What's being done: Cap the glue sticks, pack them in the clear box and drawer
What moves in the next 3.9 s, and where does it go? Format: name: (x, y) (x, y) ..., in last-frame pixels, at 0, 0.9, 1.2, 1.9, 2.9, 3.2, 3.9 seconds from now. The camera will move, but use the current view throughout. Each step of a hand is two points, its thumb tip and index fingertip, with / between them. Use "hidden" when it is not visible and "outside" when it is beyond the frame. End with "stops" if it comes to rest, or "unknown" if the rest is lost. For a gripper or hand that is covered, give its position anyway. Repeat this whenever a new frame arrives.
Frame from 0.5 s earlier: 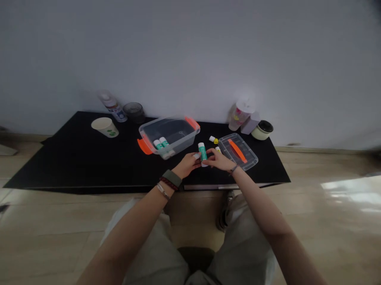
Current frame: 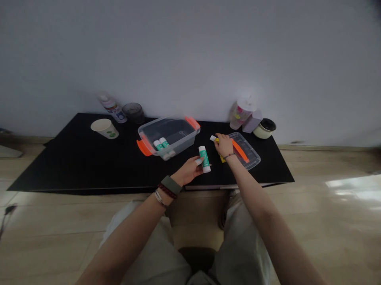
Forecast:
green glue stick: (205, 159) (201, 162) (201, 168) (207, 167) stops
white glue stick cap: (213, 138) (208, 143) (211, 150) hidden hidden hidden hidden
left hand: (206, 157)/(205, 159) (206, 156)/(208, 159) (210, 158)/(210, 163) (215, 166)/(211, 172) (209, 166)/(206, 163) (213, 164)/(210, 170) (212, 167)/(210, 167)
right hand: (215, 141)/(215, 135) (208, 143)/(207, 145) (209, 154)/(209, 149) (210, 153)/(215, 161) (208, 150)/(208, 159) stops

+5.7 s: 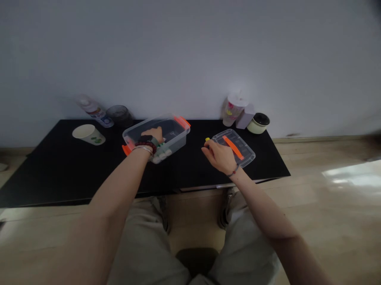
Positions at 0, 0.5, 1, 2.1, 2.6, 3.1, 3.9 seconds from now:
yellow glue stick: (211, 152) (211, 152) (207, 154) (183, 155) (182, 157) (182, 164) (189, 168)
yellow glue stick cap: (208, 140) (208, 140) (208, 140) hidden (201, 140) (196, 150) hidden
left hand: (167, 140)/(161, 132) (197, 163)/(198, 162) (195, 161)/(197, 163) (194, 157)/(191, 156) (193, 156)/(191, 156) (195, 157)/(195, 162) (202, 160)/(200, 167)
right hand: (204, 147)/(206, 147) (214, 148)/(218, 148) (207, 156)/(211, 158) (206, 144)/(205, 140) (201, 140)/(200, 141) (196, 151)/(196, 150) (198, 146)/(201, 158)

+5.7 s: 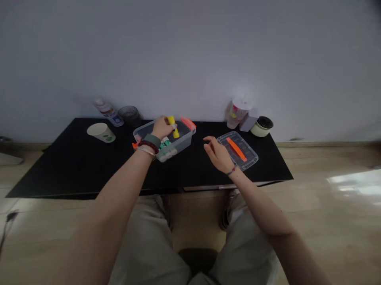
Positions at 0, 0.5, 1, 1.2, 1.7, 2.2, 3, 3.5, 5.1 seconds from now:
green glue stick: (168, 143) hidden hidden hidden (181, 149) (201, 155) stops
yellow glue stick: (174, 128) (176, 135) (179, 144) (179, 144) (189, 152) (208, 158) (210, 158) (215, 159) (216, 159)
yellow glue stick cap: (171, 120) (174, 129) (176, 138) (179, 140) (187, 145) (208, 154) (210, 153) (214, 154) hidden
clear box with orange latches: (165, 139) (165, 139) (165, 139) (165, 139) (177, 143) (202, 151) stops
clear lid with orange handle: (237, 150) (237, 150) (237, 150) (237, 150) (237, 150) (241, 149) (238, 149) (237, 148) (216, 133)
right hand: (205, 144)/(203, 140) (204, 146)/(202, 141) (205, 147)/(204, 142) (208, 146)/(207, 143) (227, 139)/(226, 138) (225, 145)/(228, 145) (238, 154)/(242, 149) (237, 152)/(239, 149) (220, 141)/(219, 135)

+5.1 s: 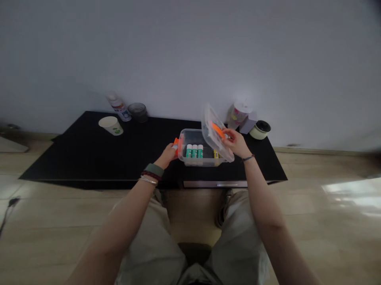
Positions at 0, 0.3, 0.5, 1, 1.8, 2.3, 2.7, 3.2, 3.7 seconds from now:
clear lid with orange handle: (217, 133) (203, 141) (203, 143) (204, 144) (205, 144) (204, 144) (204, 142) stops
right hand: (221, 139)/(221, 134) (211, 145)/(208, 140) (209, 146)/(207, 142) (215, 138)/(219, 130) (215, 137)/(217, 131) (228, 136)/(225, 145) (223, 140)/(224, 141) (224, 138)/(224, 137) (224, 138)/(224, 137)

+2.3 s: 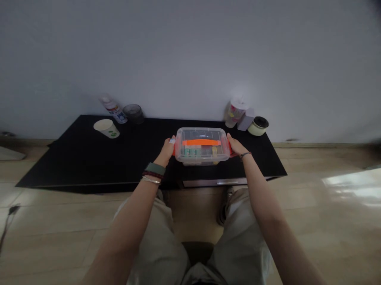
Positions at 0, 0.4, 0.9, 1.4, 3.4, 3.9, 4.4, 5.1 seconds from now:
white drawer: (223, 182) (223, 182) (223, 182) (223, 182) (227, 182) (228, 191) (231, 201) (231, 210)
right hand: (226, 134)/(223, 143) (220, 138)/(222, 139) (222, 136)/(222, 135) (221, 136)/(222, 135) (221, 179)/(221, 179) unknown

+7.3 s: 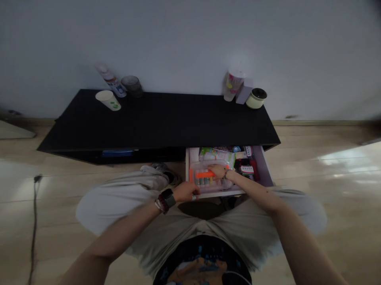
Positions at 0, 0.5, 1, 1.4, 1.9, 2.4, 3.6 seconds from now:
clear box with orange latches: (211, 177) (209, 178) (205, 172) (205, 172) hidden hidden hidden
clear lid with orange handle: (211, 174) (209, 175) (205, 167) (205, 167) hidden hidden hidden
white drawer: (231, 192) (230, 192) (228, 184) (225, 171) (225, 157) (225, 153) (225, 149)
left hand: (197, 199)/(199, 197) (194, 201)/(202, 191) (194, 187)/(199, 164) (195, 173)/(197, 150) (193, 158)/(197, 139) (192, 151)/(196, 136) (195, 143)/(200, 141)
right hand: (214, 180)/(210, 175) (212, 174)/(209, 172) (210, 184)/(198, 162) (211, 173)/(199, 152) (210, 158)/(202, 140) (210, 148)/(203, 138) unknown

